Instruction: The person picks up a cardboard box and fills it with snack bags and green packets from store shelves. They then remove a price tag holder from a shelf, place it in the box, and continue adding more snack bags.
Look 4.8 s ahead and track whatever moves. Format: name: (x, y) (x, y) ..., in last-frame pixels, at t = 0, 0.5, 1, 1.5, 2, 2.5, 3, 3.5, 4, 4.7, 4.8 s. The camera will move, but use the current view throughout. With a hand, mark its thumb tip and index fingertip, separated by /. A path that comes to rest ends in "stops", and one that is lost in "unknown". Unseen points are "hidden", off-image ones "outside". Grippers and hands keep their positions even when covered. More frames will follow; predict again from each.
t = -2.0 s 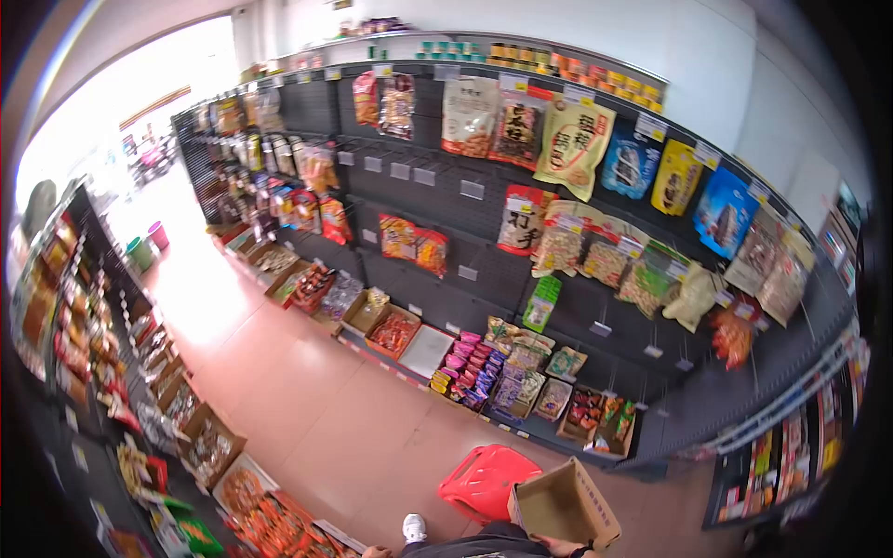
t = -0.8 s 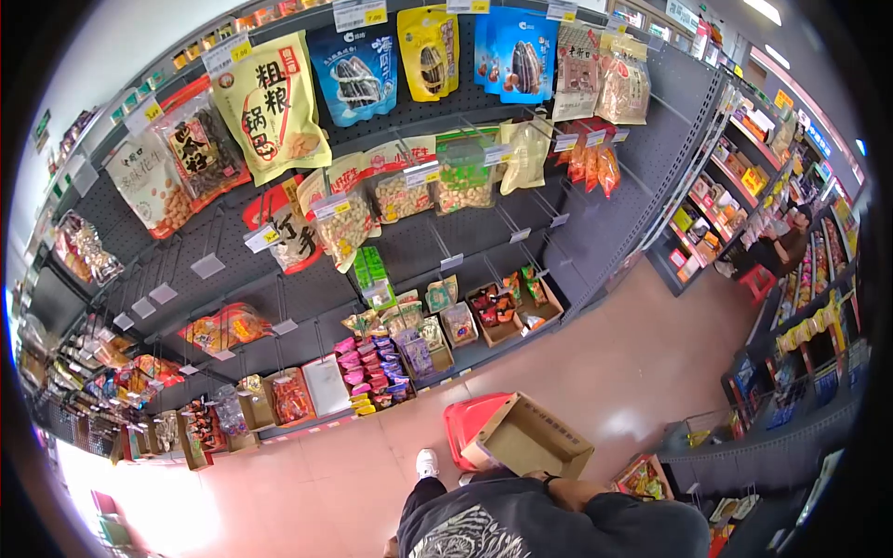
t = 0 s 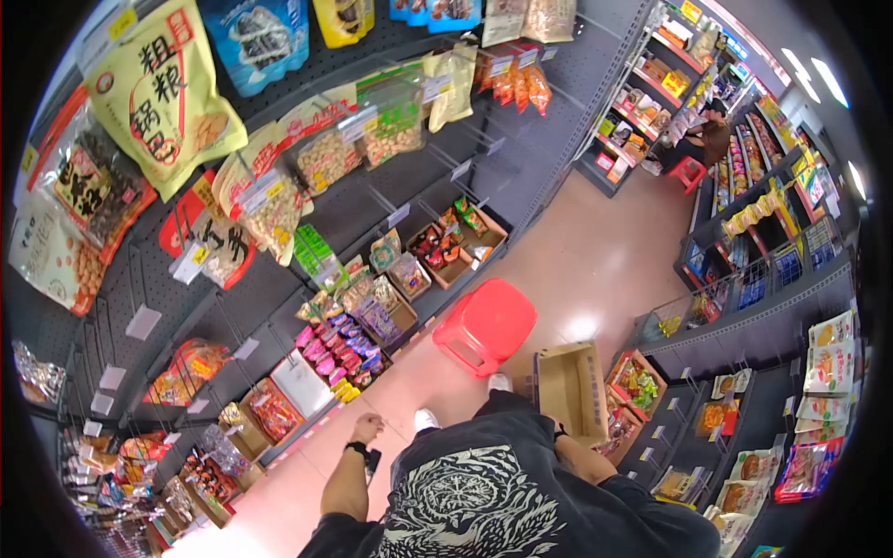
open cardboard box: (571, 393) (591, 374) (579, 330) (595, 290) (561, 180) (519, 193) (518, 217) (506, 216) (518, 204) (530, 190) (531, 189)
red plastic stool: (487, 326) (487, 326) (487, 326) (487, 326) (472, 311) (466, 325) hidden hidden hidden hidden hidden
left hand: (378, 417)/(381, 418) (424, 438)/(425, 441) (481, 413)/(479, 417) (443, 354)/(441, 360) (490, 277)/(488, 277) (494, 290)/(491, 290) (482, 278)/(478, 277) (440, 268)/(431, 267) (509, 255)/(487, 244) (516, 227)/(501, 213) (514, 229)/(498, 215)
right hand: (531, 417)/(530, 418) (571, 394)/(571, 395) (602, 342)/(601, 339) (606, 308)/(602, 302) (602, 206)/(596, 202) (566, 201)/(556, 204) (559, 225)/(554, 223) (535, 222)/(533, 218) (544, 219)/(541, 217) (552, 196)/(547, 187) (552, 194)/(547, 187)

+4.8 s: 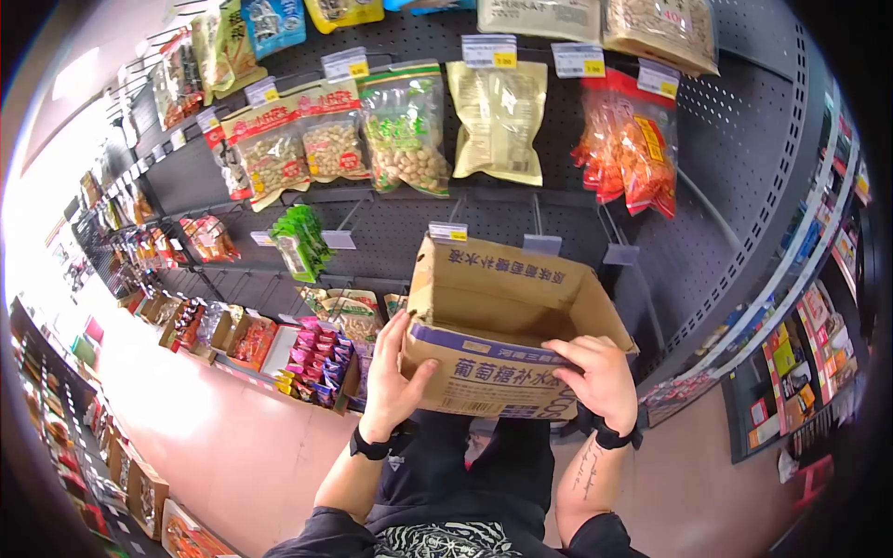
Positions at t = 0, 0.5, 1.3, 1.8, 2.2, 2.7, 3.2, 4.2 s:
open cardboard box: (513, 329) (510, 328) (499, 341) (489, 356) (493, 354) (481, 353) (503, 364) (497, 361)
red-orange snack bag: (647, 153) (647, 153) (647, 153) (647, 153) (647, 153) (658, 144) (634, 218) (530, 375)
left hand: (432, 365)/(406, 315) (439, 369)/(405, 321) (424, 396)/(398, 385) (423, 410)/(397, 388) (429, 403)/(424, 394) (397, 404)/(393, 403) (425, 415)/(420, 411) (538, 364)/(539, 360)
right hand: (558, 372)/(551, 347) (553, 376)/(545, 351) (528, 416)/(512, 401) (512, 419)/(502, 402) (620, 281)/(662, 236) (656, 185)/(683, 155) (654, 274)/(669, 235) (504, 434)/(508, 415)

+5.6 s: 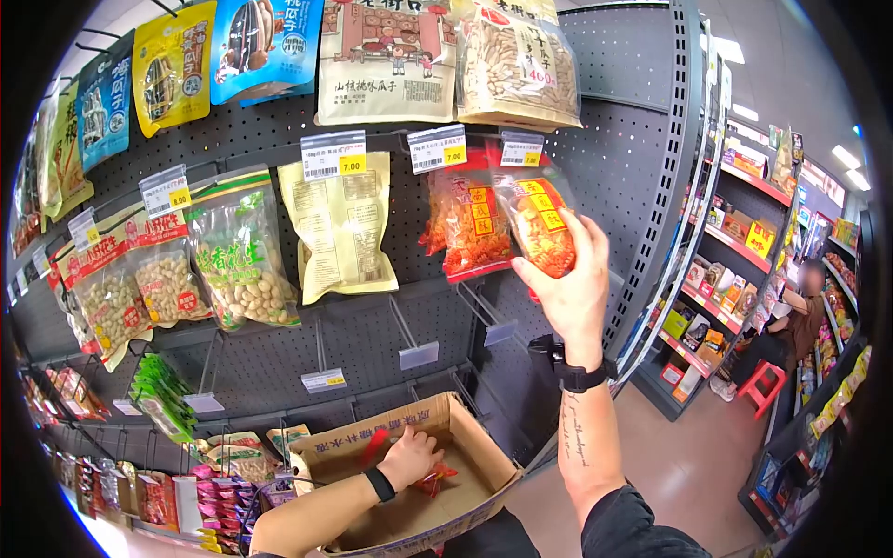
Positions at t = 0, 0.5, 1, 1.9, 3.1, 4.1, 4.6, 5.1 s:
red-orange snack bag: (419, 467) (404, 438) (403, 448) (400, 467) (408, 461) (407, 461) (408, 468) (409, 453)
red-orange snack bag: (537, 216) (511, 268) (417, 437) (436, 465) (436, 465) (432, 499) (443, 509) (425, 479)
left hand: (427, 461)/(434, 453) (435, 454)/(434, 452) (393, 429)/(399, 420) (388, 471)/(382, 455) (416, 488)/(435, 476) (433, 494)/(434, 456) (427, 510)/(432, 489) (408, 472)/(417, 456)
right hand: (523, 263)/(569, 215) (517, 300)/(552, 254) (473, 495)/(471, 465) (473, 490)/(472, 485) (478, 491)/(476, 490) (475, 493)/(473, 490) (475, 500)/(475, 496) (463, 264)/(512, 210)

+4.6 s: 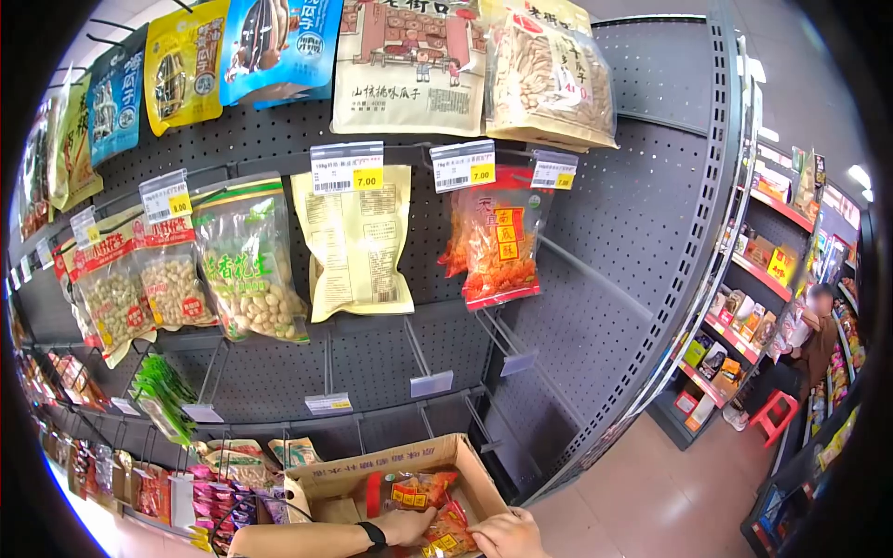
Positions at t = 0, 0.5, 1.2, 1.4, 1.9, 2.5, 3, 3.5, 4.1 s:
open cardboard box: (398, 499) (400, 501) (397, 503) (390, 504) (379, 507) (392, 505) (377, 525) outside (363, 522)
red-orange snack bag: (444, 537) (428, 509) (418, 523) stops
red-orange snack bag: (501, 240) (504, 238) (532, 247) (564, 247) (406, 492) (399, 522) (387, 544) outside (360, 536)
left hand: (427, 535)/(434, 514) (411, 498)/(422, 482) outside outside outside outside outside outside outside
right hand: (478, 533)/(478, 529) (484, 291)/(539, 234) (543, 272)/(568, 236) (583, 284)/(594, 244) (450, 498)/(425, 460) (468, 505)/(458, 489) (445, 551)/(437, 536) outside (448, 538)/(439, 526)

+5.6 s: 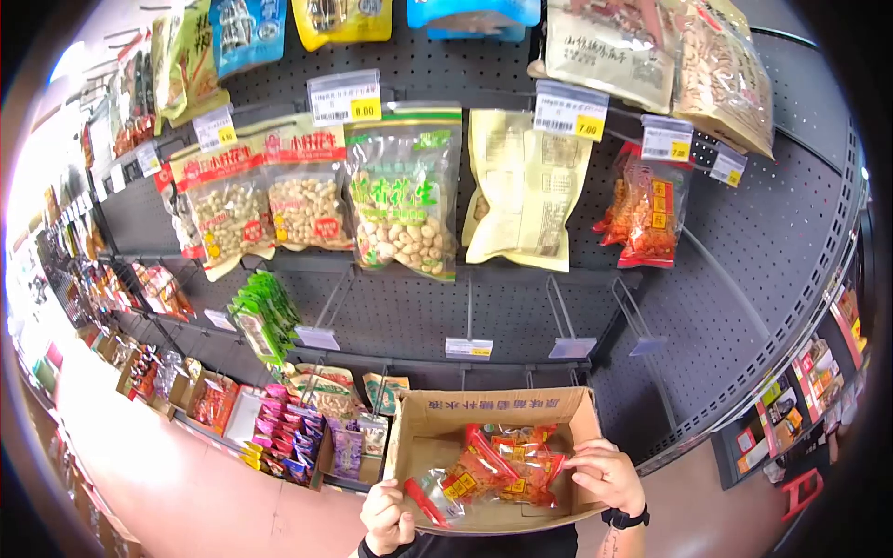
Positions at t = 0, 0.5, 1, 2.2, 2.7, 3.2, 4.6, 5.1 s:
open cardboard box: (491, 460) (491, 472) (478, 492) hidden hidden hidden (498, 461) (501, 461)
red-orange snack bag: (460, 481) (460, 481) (443, 511) hidden hidden hidden (707, 242) (720, 235)
left hand: (413, 508)/(409, 512) (415, 529)/(398, 537) outside unknown
right hand: (576, 476)/(572, 463) (659, 373)/(665, 335) (488, 493)/(479, 484) unknown

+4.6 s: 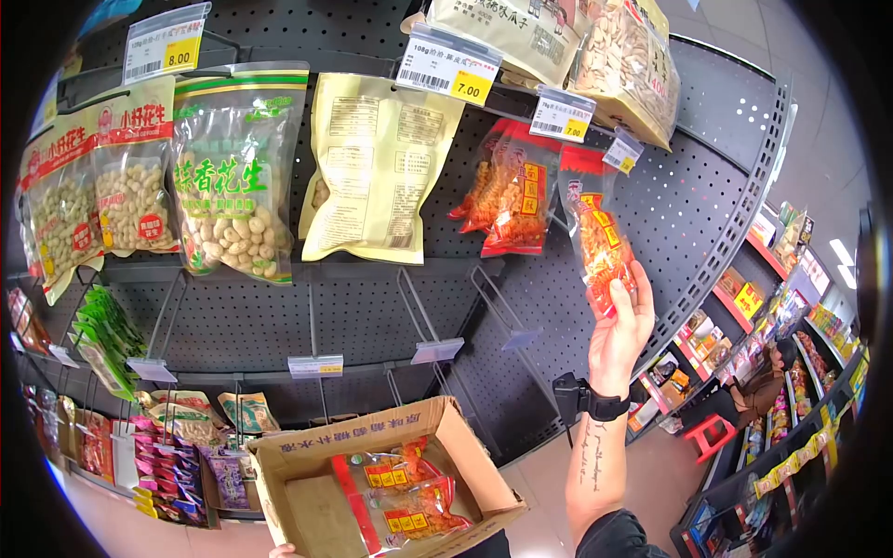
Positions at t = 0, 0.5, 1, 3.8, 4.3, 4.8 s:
open cardboard box: (384, 481) (380, 480) (381, 480) (382, 468) (398, 469) (398, 469)
red-orange snack bag: (597, 230) (610, 222) (562, 265) (568, 230) (587, 222) (580, 220)
left hand: outside outside outside outside/(308, 556) (550, 201)/(551, 170) (596, 170)/(583, 143)
right hand: (620, 281)/(631, 260) (629, 272)/(643, 251) (586, 319)/(628, 287) (565, 259)/(582, 235) (564, 264)/(588, 241) (568, 272)/(573, 239)

